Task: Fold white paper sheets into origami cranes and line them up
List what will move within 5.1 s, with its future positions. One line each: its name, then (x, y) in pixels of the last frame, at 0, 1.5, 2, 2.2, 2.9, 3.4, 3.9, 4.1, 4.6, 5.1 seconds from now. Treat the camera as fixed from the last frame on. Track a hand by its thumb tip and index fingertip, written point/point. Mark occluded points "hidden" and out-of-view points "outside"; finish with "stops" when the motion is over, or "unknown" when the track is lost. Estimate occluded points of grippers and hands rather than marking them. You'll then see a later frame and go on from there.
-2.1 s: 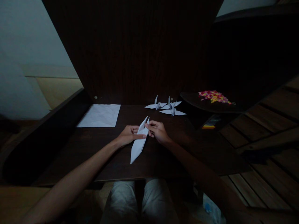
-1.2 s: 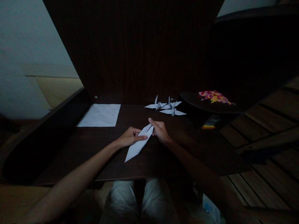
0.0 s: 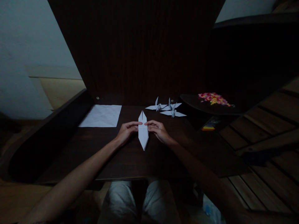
white origami crane: (143, 131) (143, 125) (144, 130) (144, 129) (143, 125) (144, 123) stops

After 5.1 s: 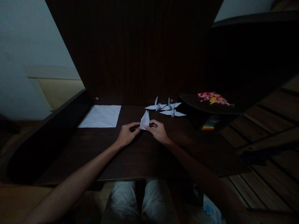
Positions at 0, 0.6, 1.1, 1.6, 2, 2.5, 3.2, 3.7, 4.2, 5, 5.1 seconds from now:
white origami crane: (145, 122) (144, 126) (145, 131) (145, 130) (143, 123) (143, 121) (143, 125) stops
left hand: (141, 129)/(142, 125) (145, 130)/(143, 132) (147, 136)/(143, 137) (146, 135)/(145, 134) (142, 129)/(140, 116) (142, 128)/(140, 116) (139, 126)/(140, 125) (142, 127)/(138, 125) (141, 126)/(144, 130) (142, 129)/(139, 115) (142, 129)/(139, 116)
right hand: (144, 127)/(147, 126) (145, 127)/(148, 126) (146, 126)/(147, 129) (147, 124)/(147, 123) (145, 128)/(146, 117) (146, 127)/(146, 117) (145, 127)/(147, 123) (144, 128)/(145, 126) (145, 127)/(146, 122) (146, 126)/(145, 116) (146, 126)/(145, 117)

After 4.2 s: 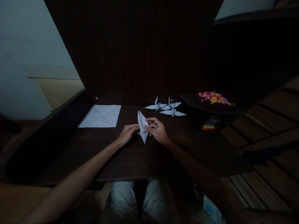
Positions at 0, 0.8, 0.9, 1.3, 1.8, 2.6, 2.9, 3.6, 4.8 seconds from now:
left hand: (141, 126)/(144, 130) (142, 129)/(138, 115) (142, 129)/(139, 115) (141, 128)/(140, 125) (141, 127)/(136, 123) (143, 129)/(137, 122) (143, 133)/(141, 123) (143, 133)/(141, 122) (143, 132)/(141, 125)
right hand: (144, 127)/(146, 122) (146, 126)/(145, 115) (145, 126)/(145, 116) (146, 126)/(144, 125) (144, 128)/(144, 122) (144, 128)/(145, 129) (149, 123)/(147, 124) (149, 127)/(150, 123) (145, 126)/(145, 124)

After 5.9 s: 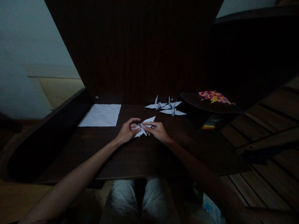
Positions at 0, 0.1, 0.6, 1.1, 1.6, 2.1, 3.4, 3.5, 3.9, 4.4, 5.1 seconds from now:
white origami crane: (143, 128) (142, 128) (143, 128) (144, 128) (144, 128) (145, 126) (143, 123) (143, 123) (142, 122) (152, 112) (156, 111)
left hand: (143, 130)/(140, 121) (143, 130)/(141, 121) (143, 130)/(141, 121) (143, 131)/(137, 126) (143, 130)/(139, 129) (141, 128)/(136, 125) (127, 118)/(129, 117) (124, 117)/(128, 117) (125, 118)/(127, 117) stops
right hand: (143, 128)/(141, 124) (143, 128)/(141, 124) (145, 126)/(144, 122) (146, 126)/(146, 121) (146, 125)/(147, 121) (148, 122)/(148, 120) (155, 119)/(155, 117) (147, 124)/(149, 119) (144, 122)/(142, 123) (155, 112)/(152, 112) (157, 112)/(160, 105)

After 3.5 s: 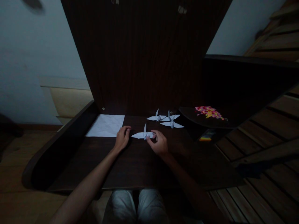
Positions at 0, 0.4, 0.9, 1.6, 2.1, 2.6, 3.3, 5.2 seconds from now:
white origami crane: (145, 135) (144, 134) (153, 124) (157, 123) stops
white paper sheet: (107, 126) (107, 126) (107, 126) (107, 126) (107, 126) (105, 124) (131, 147) (140, 142)
left hand: (129, 129)/(131, 129) (129, 130)/(131, 129) (130, 131)/(132, 129) (129, 131)/(130, 128) (120, 131)/(116, 130) (118, 131)/(116, 132) (151, 162)/(151, 161) (133, 132)/(135, 133)
right hand: (149, 136)/(151, 132) (147, 134)/(144, 135) (156, 125)/(153, 124) (158, 124)/(161, 118) (159, 136)/(160, 141) (158, 137)/(160, 141) (144, 142)/(144, 140) (144, 142)/(145, 141)

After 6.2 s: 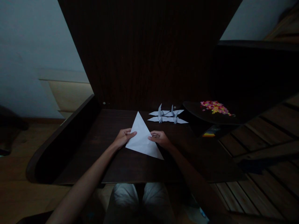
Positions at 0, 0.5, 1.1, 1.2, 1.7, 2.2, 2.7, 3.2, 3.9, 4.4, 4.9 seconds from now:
white paper sheet: (141, 138) (144, 135) (143, 131) (142, 130) (143, 130) (145, 137) (144, 147) (145, 135) (144, 135) (145, 132) (146, 133)
left hand: (137, 133)/(138, 131) (140, 139)/(140, 131) (136, 132)/(137, 132) (136, 132)/(135, 131) (137, 133)/(136, 131) (143, 144)/(144, 136) (142, 144)/(142, 145) (141, 136)/(143, 134) (139, 135)/(139, 132) (141, 139)/(141, 132) (142, 141)/(141, 140)
right hand: (148, 139)/(148, 136) (149, 136)/(150, 126) (152, 133)/(159, 121) (152, 133)/(160, 119) (148, 137)/(148, 129) (151, 131)/(150, 134) (152, 129)/(146, 134) (147, 136)/(145, 134) (146, 140)/(144, 132) (151, 131)/(155, 126) (150, 130)/(149, 139)

